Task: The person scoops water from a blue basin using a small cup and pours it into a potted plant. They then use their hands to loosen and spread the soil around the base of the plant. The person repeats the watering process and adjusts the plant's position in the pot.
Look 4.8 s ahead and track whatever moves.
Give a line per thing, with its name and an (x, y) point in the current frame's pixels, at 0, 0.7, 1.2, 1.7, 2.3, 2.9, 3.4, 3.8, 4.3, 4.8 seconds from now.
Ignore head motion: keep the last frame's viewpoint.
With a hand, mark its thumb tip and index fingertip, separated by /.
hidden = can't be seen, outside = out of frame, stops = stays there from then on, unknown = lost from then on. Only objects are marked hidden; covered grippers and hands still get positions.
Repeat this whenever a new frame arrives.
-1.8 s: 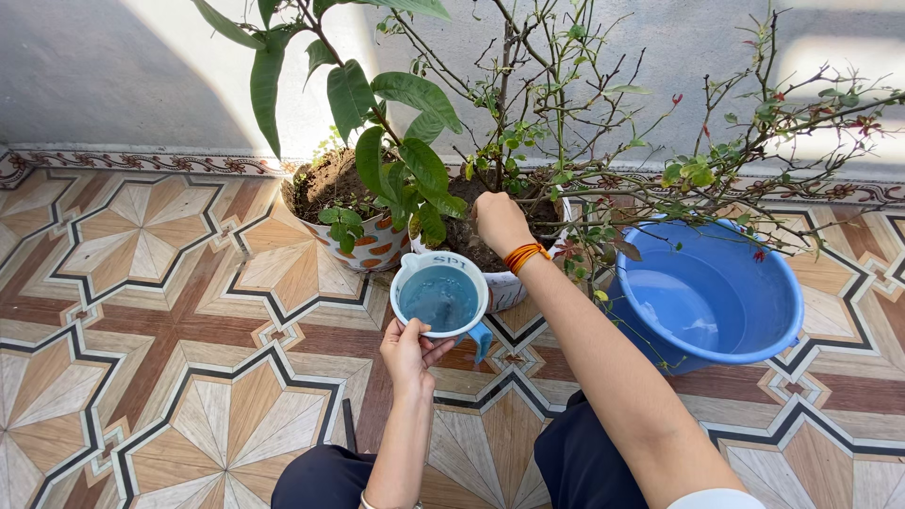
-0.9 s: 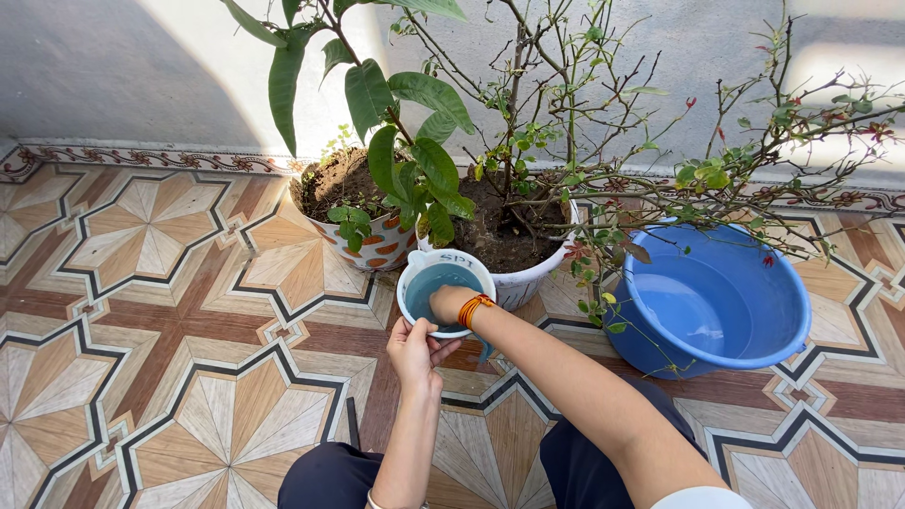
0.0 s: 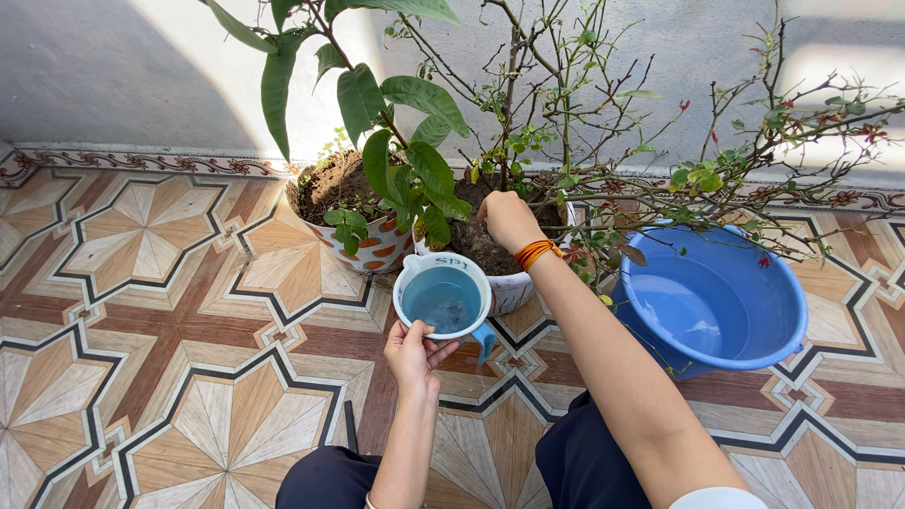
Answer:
small blue and white plastic mug: (443, 298) (441, 299) (441, 299) (442, 298) (445, 299) (446, 303) (448, 305) (449, 315) (447, 342) (449, 367)
left hand: (426, 324)/(424, 325) (422, 323)/(426, 328) (424, 326)/(426, 329) (426, 325)/(425, 327) (426, 325)/(426, 328) (428, 330)/(428, 334) (430, 330)/(430, 332) (433, 337)/(431, 342) (433, 360)/(433, 364) (436, 381)/(436, 384)
right hand: (492, 217)/(481, 218) (438, 302)/(440, 289) (420, 309)/(433, 308) (482, 235)/(478, 221) (464, 248)/(467, 247) (440, 329)/(442, 326) (486, 227)/(480, 224) (491, 215)/(484, 206) (474, 282)/(473, 279) (502, 287)/(493, 267)

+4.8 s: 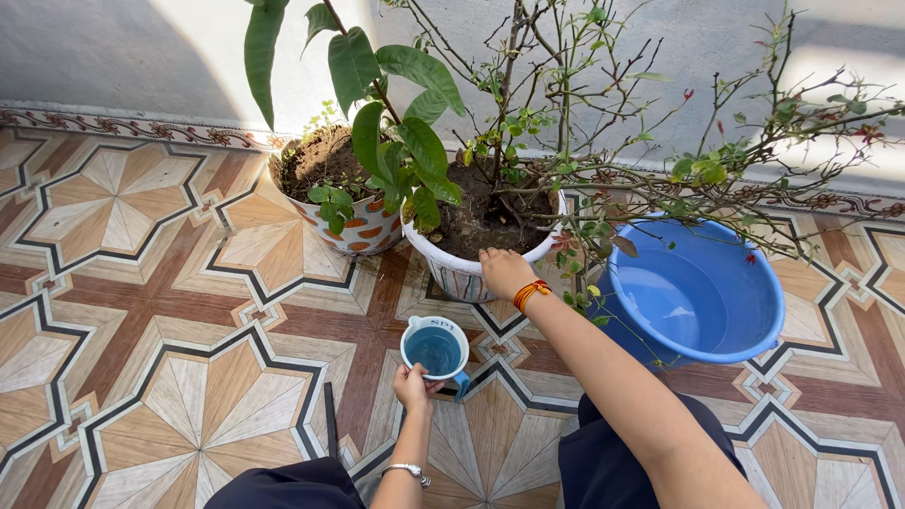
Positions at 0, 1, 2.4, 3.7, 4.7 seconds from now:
left hand: (421, 364)/(420, 367) (428, 330)/(398, 321) (481, 280)/(471, 255) (474, 309)/(486, 267) (466, 311)/(481, 270)
right hand: (492, 272)/(483, 252) (486, 286)/(488, 247) (479, 287)/(475, 262) (492, 262)/(488, 246) (453, 225)/(452, 222)

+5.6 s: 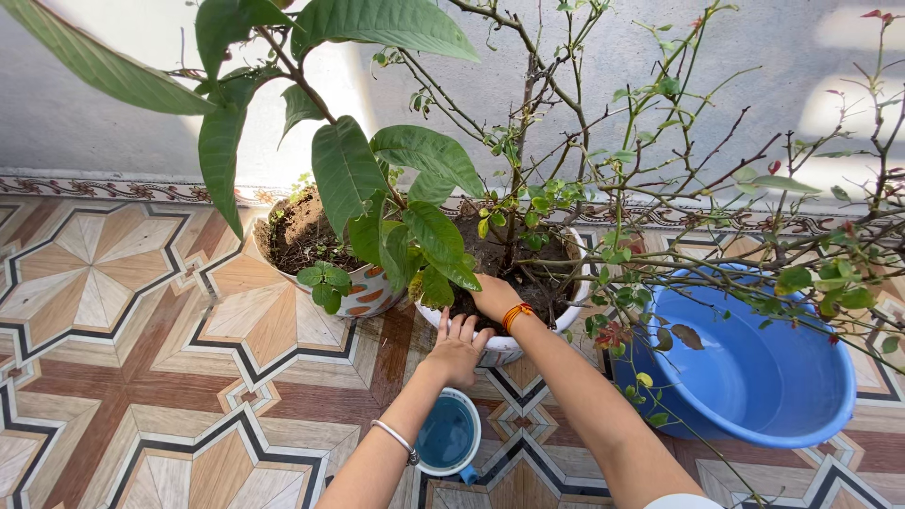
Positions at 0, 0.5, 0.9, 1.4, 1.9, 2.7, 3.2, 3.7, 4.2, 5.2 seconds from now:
right hand: (470, 284)/(467, 282) (494, 307)/(482, 303) (513, 308)/(497, 296) (500, 323)/(503, 311) (475, 292)/(479, 287) (499, 319)/(506, 312) (534, 302)/(536, 299) (486, 300)/(484, 289) (494, 303)/(494, 302) (482, 305)/(482, 307)

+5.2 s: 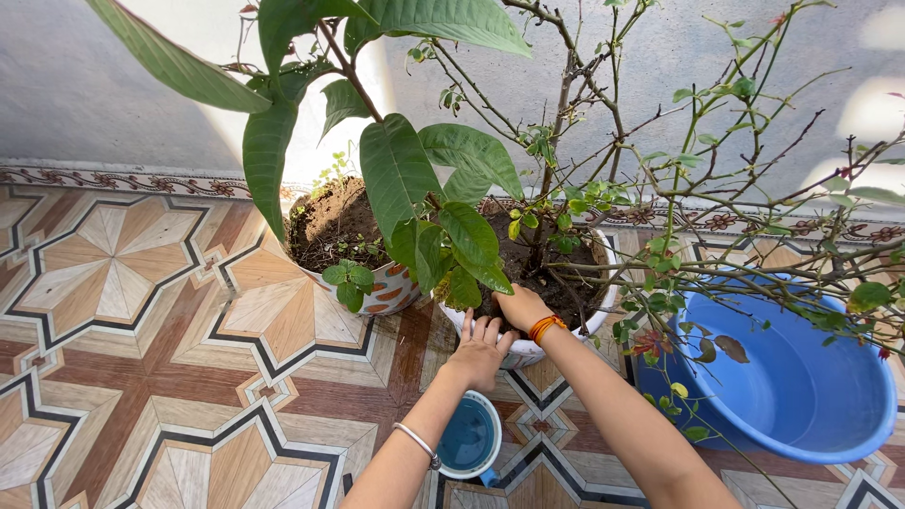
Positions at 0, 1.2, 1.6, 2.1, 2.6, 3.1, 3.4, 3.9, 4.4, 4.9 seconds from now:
right hand: (500, 303)/(500, 305) (480, 274)/(480, 266) (493, 289)/(491, 286) (477, 255)/(483, 240) (461, 260)/(469, 239) (452, 255)/(440, 254) (464, 281)/(450, 265) (480, 295)/(481, 277) (556, 310)/(552, 309) (540, 308)/(532, 288)

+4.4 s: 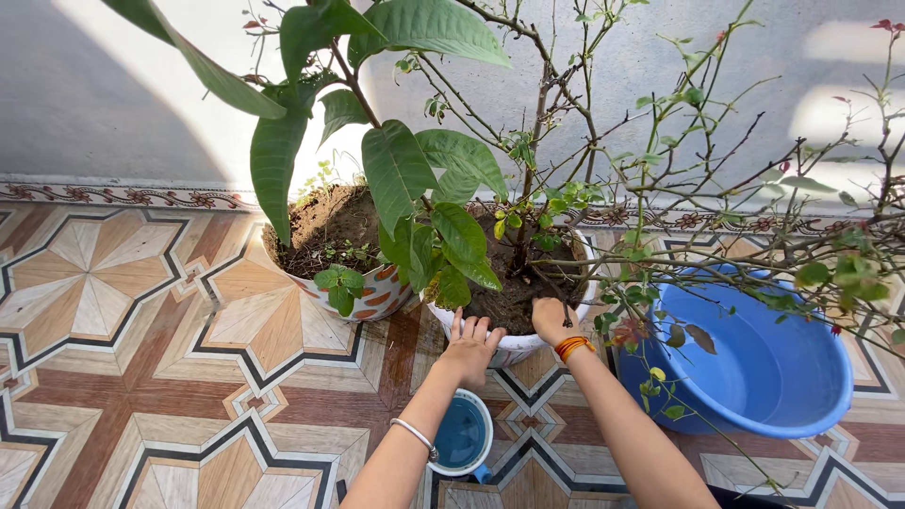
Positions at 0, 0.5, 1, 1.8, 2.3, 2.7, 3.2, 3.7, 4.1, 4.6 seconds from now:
right hand: (541, 309)/(537, 309) (526, 308)/(517, 289) (488, 309)/(488, 307) (480, 299)/(473, 292) (493, 313)/(496, 302) (474, 294)/(480, 284) (460, 285)/(456, 274) (463, 262)/(477, 243) (458, 269)/(468, 244) (451, 296)/(459, 281)

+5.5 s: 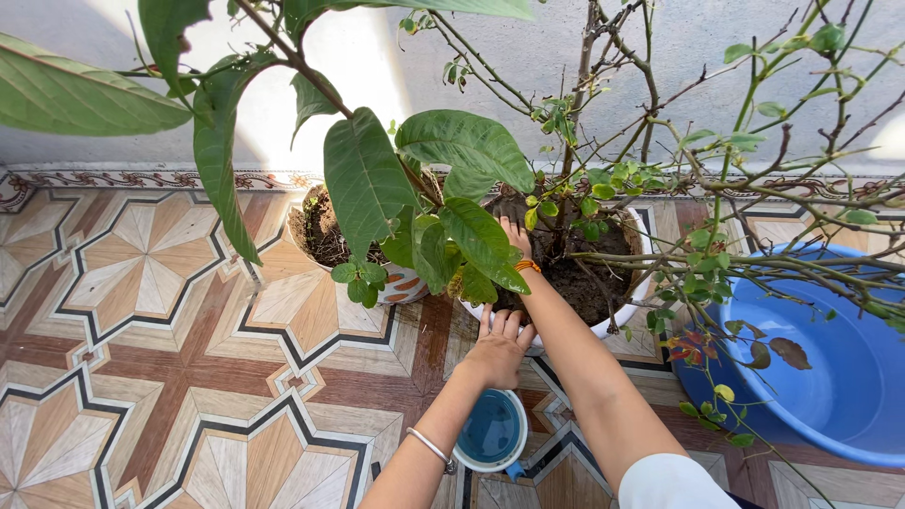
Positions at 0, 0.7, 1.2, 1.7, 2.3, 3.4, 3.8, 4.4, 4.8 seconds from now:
right hand: (484, 248)/(493, 216) (494, 237)/(506, 239) (491, 248)/(500, 224) (520, 278)/(513, 267) (550, 301)/(550, 299) (587, 273)/(601, 260) (589, 274)/(598, 273) (573, 279)/(573, 292) (575, 280)/(569, 266)

